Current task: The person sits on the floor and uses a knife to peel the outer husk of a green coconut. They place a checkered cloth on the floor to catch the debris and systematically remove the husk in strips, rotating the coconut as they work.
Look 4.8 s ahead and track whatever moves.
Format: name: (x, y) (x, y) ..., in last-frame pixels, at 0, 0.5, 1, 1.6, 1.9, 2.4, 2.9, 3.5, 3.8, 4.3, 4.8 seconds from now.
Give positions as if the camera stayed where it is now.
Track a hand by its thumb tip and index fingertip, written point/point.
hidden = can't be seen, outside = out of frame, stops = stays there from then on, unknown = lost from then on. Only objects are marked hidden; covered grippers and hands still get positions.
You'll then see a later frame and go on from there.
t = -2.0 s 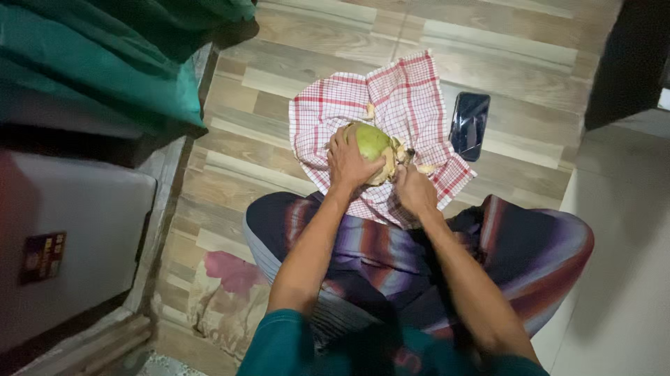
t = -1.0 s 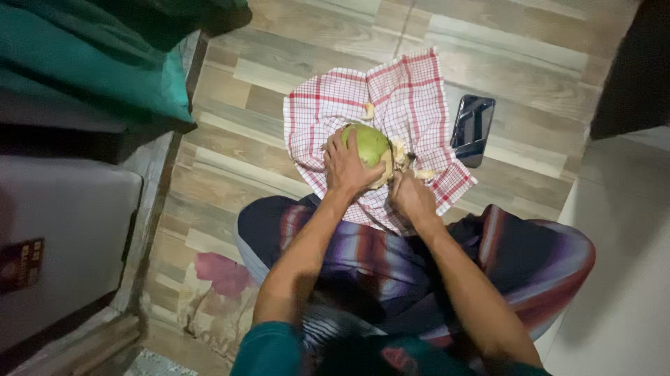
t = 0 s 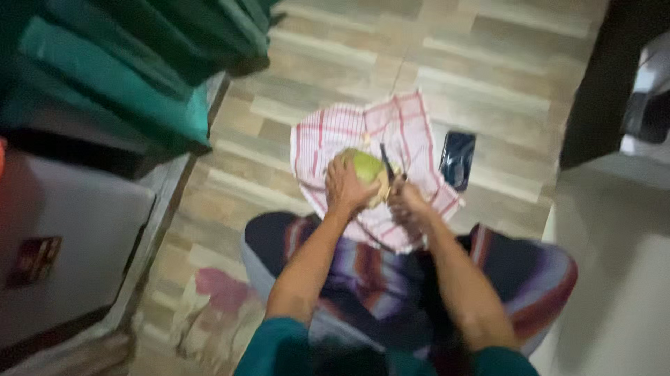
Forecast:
knife: (389, 170) (386, 185) (389, 184) (388, 170) (389, 184) (389, 169) (387, 169) (398, 188) (398, 188) (397, 187) (393, 185)
right hand: (392, 183)/(400, 189) (390, 190)/(397, 199) (394, 188)/(397, 200) (391, 180)/(388, 196) (393, 193)/(402, 200) (391, 189)/(393, 192) (393, 180)/(391, 193) (405, 200)/(411, 208) (410, 197)/(407, 212) (410, 191)/(409, 211) (407, 196)/(402, 216)

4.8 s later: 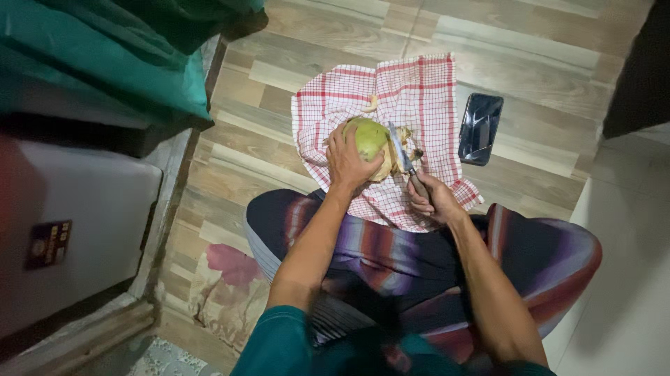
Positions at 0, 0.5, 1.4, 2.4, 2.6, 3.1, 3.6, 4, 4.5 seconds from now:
knife: (404, 159) (391, 150) (386, 144) (390, 132) (392, 142) stops
right hand: (420, 171)/(413, 193) (399, 166)/(404, 171) (391, 158)/(402, 165) (393, 149)/(401, 156) (395, 151)/(404, 159) (396, 145)/(406, 150) (398, 156)/(403, 160) (396, 151)/(404, 162) (397, 147)/(404, 155)

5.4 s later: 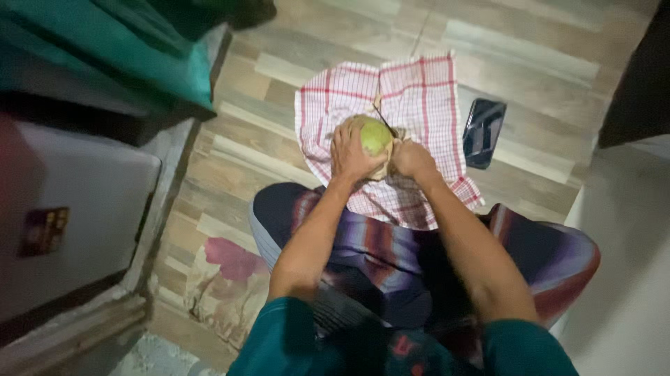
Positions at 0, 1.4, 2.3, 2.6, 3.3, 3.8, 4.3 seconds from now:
knife: (390, 128) (398, 141) (391, 129) (399, 135) (397, 145) (395, 134) (402, 146)
right hand: (390, 151)/(398, 151) (407, 159)/(405, 167) (398, 142)/(400, 151) (411, 150)/(409, 160) (405, 157)/(413, 165) (400, 147)/(408, 155) (412, 164)/(411, 172)

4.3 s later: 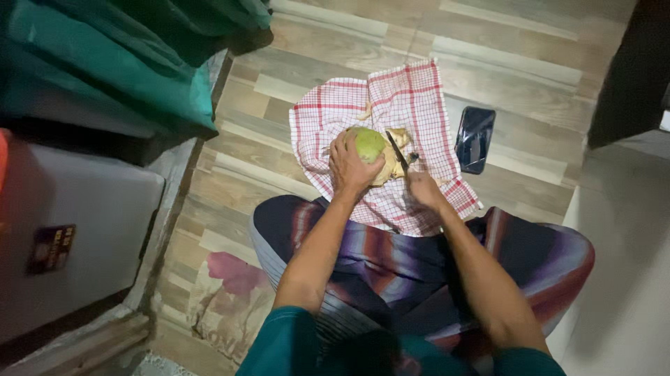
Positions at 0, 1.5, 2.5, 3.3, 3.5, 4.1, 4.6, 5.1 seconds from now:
knife: (400, 157) (384, 151) (390, 161) (403, 154) (392, 159) (383, 142) (388, 145) (388, 155)
right hand: (410, 175)/(410, 182) (388, 162)/(397, 169) (390, 170)/(401, 175) (410, 172)/(410, 178) (400, 176)/(403, 182) (390, 156)/(399, 161) (389, 161)/(397, 167) (393, 173)/(404, 176)

